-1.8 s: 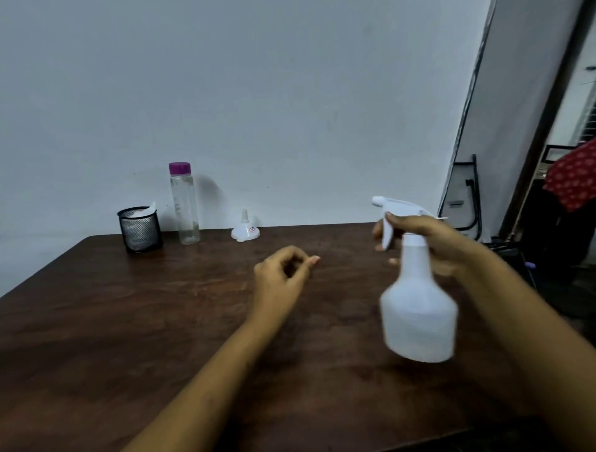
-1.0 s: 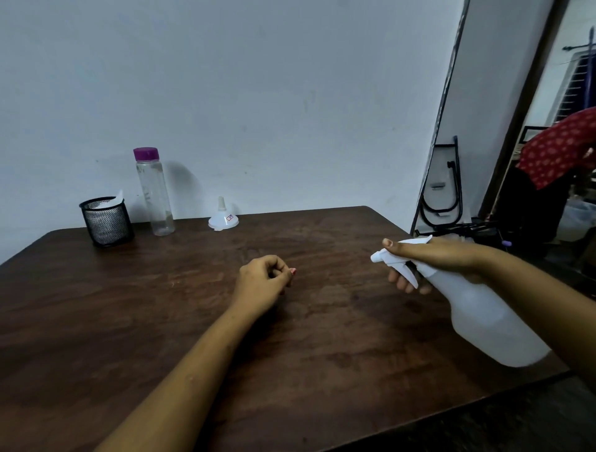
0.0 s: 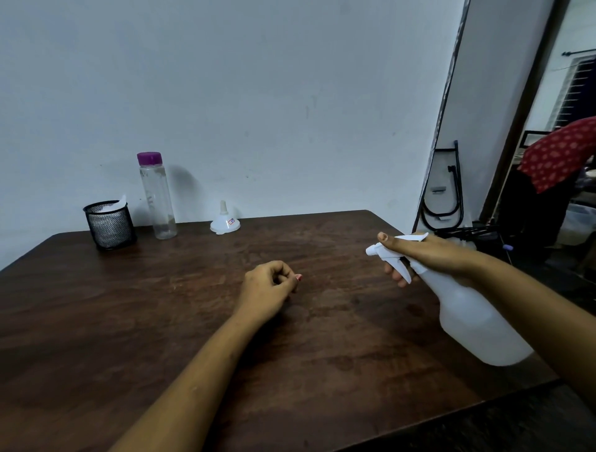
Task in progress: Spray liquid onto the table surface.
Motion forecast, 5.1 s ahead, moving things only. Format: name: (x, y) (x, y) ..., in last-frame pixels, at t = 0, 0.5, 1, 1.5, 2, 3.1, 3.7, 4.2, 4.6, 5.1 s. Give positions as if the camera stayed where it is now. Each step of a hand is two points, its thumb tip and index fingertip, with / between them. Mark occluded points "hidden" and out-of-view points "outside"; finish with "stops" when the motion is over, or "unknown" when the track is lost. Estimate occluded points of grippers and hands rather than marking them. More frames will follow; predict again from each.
white spray bottle: (464, 306) (463, 305) (464, 307) (462, 310) (458, 306) (450, 308) (445, 302) (436, 306) (426, 308) (418, 308)
left hand: (297, 275)/(293, 286) (298, 278)/(295, 287) (301, 279)/(299, 289) (304, 278)/(302, 286) (302, 280)/(300, 288) (301, 281)/(300, 290) (304, 282)/(302, 291) (302, 282)/(300, 291) (305, 283)/(304, 288) (306, 286)/(304, 285)
right hand: (382, 232)/(368, 252) (378, 230)/(365, 252) (378, 232)/(360, 247) (373, 237)/(360, 256) (372, 232)/(356, 251) (353, 238)/(362, 266) (356, 233)/(348, 255) (343, 242)/(338, 264) (330, 255)/(330, 274) (319, 258)/(328, 280)

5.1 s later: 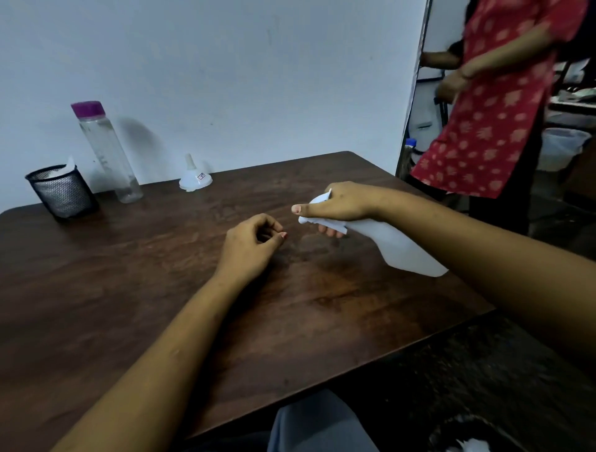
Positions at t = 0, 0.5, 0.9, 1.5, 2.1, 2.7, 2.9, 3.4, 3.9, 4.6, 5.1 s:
white spray bottle: (397, 240) (386, 229) (382, 232) (386, 232) (387, 234) (386, 232) (386, 234) (391, 232) (398, 239) stops
left hand: (283, 233)/(280, 232) (283, 232)/(281, 229) (280, 232)/(278, 230) (277, 235)/(273, 233) (276, 234)/(273, 232) (277, 231)/(274, 230) (276, 232)/(272, 231) (276, 232)/(273, 232) (279, 231)/(275, 232) (278, 232)/(275, 233) (267, 216)/(268, 210)
right hand: (291, 201)/(304, 224) (287, 192)/(299, 214) (281, 193)/(302, 219) (288, 184)/(309, 219) (293, 175)/(313, 221) (294, 166)/(320, 218) (292, 169)/(296, 213) (302, 158)/(302, 198) (306, 162)/(319, 213) (297, 168)/(301, 218) (312, 220)/(316, 222)

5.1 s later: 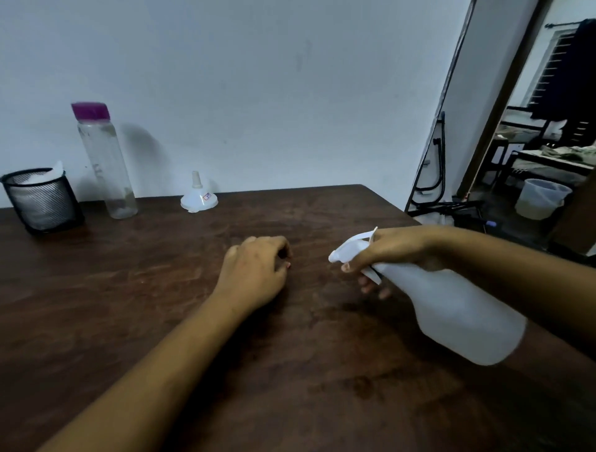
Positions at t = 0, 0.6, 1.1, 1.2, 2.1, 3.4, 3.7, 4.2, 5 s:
white spray bottle: (445, 304) (402, 290) (366, 325) (365, 325) (353, 325) (399, 359) (401, 349) (406, 347) (406, 323)
left hand: (287, 258)/(288, 250) (259, 240)/(259, 218) (280, 251)/(280, 224) (284, 253)/(283, 228) (294, 263)/(293, 238) (321, 265)/(319, 245) (318, 264)/(316, 246) (338, 236)/(349, 234) (368, 181)/(372, 221)
right hand: (344, 271)/(343, 270) (331, 204)/(334, 236) (338, 211)/(328, 236) (343, 215)/(332, 236) (337, 224)/(334, 248) (392, 240)/(383, 263) (387, 231)/(376, 256) (389, 215)/(365, 257) (379, 199)/(364, 245)

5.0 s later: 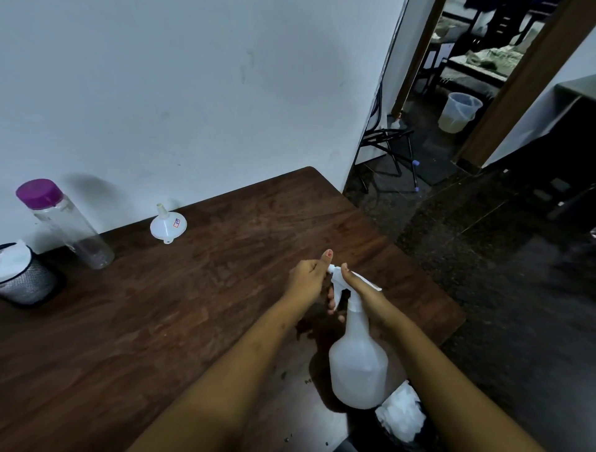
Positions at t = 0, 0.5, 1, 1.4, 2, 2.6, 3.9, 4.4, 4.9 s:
white spray bottle: (358, 355) (366, 337) (364, 340) (367, 344) stops
left hand: (328, 248)/(334, 279) (390, 340)/(377, 334) (383, 346)/(373, 335) (386, 350)/(375, 338) (388, 349)/(377, 336) (388, 355)/(381, 338) (382, 356)/(374, 335) (382, 356)/(376, 333) (386, 353)/(376, 329)
right hand: (338, 269)/(328, 286) (354, 255)/(345, 265) (350, 261)/(342, 271) (350, 263)/(337, 278) (351, 266)/(343, 273) (341, 275)/(339, 280) (335, 280)/(338, 277) (327, 285)/(329, 288) (330, 283)/(331, 291)

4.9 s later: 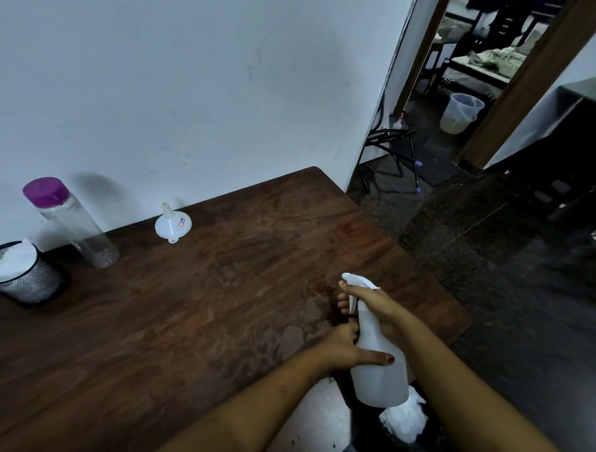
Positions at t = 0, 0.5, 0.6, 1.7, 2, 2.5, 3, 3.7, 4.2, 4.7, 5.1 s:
white spray bottle: (375, 349) (370, 357) (370, 359) (368, 359) (367, 360) (364, 357) (360, 357) (362, 352) (362, 356) (357, 359) (350, 360)
left hand: (394, 356)/(384, 331) (379, 343)/(365, 337) (382, 341)/(363, 335) (365, 335)/(361, 339) (358, 332)/(352, 337) (333, 314)/(336, 312) (326, 315)/(332, 314) (325, 317)/(333, 318) (317, 318)/(326, 318) (311, 314)/(323, 315) (302, 295)/(307, 288)
right hand: (337, 284)/(338, 292) (344, 279)/(341, 288) (347, 279)/(345, 278) (344, 281)/(344, 280) (344, 286)/(338, 302) (351, 273)/(345, 281) (346, 274)/(343, 284) (344, 275)/(341, 278) (341, 273)/(339, 284) (329, 276)/(328, 289) (317, 279)/(316, 304)

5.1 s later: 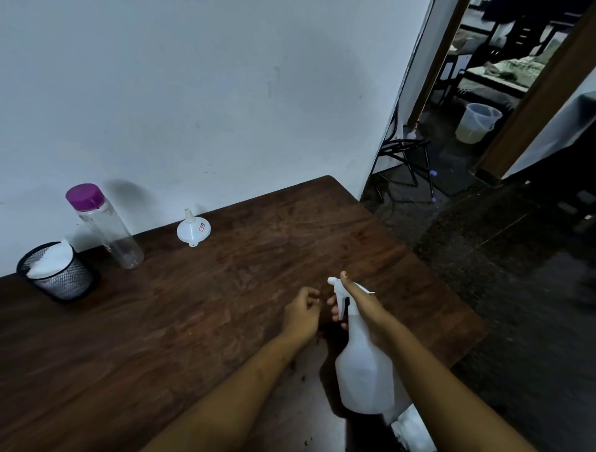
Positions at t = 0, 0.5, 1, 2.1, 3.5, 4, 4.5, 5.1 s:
white spray bottle: (363, 363) (363, 364) (364, 355) (377, 347) (362, 354) stops
left hand: (316, 298)/(321, 292) (321, 270)/(325, 287) (301, 251)/(314, 294) (315, 284)/(320, 308) (322, 287)/(328, 310) (317, 284)/(322, 309) (315, 282)/(322, 304) (324, 288)/(329, 307)
right hand: (331, 283)/(329, 307) (337, 270)/(320, 295) (336, 265)/(326, 291) (368, 262)/(357, 273) (349, 272)/(343, 286) (351, 270)/(346, 279) (344, 279)/(346, 277) (349, 277)/(343, 292)

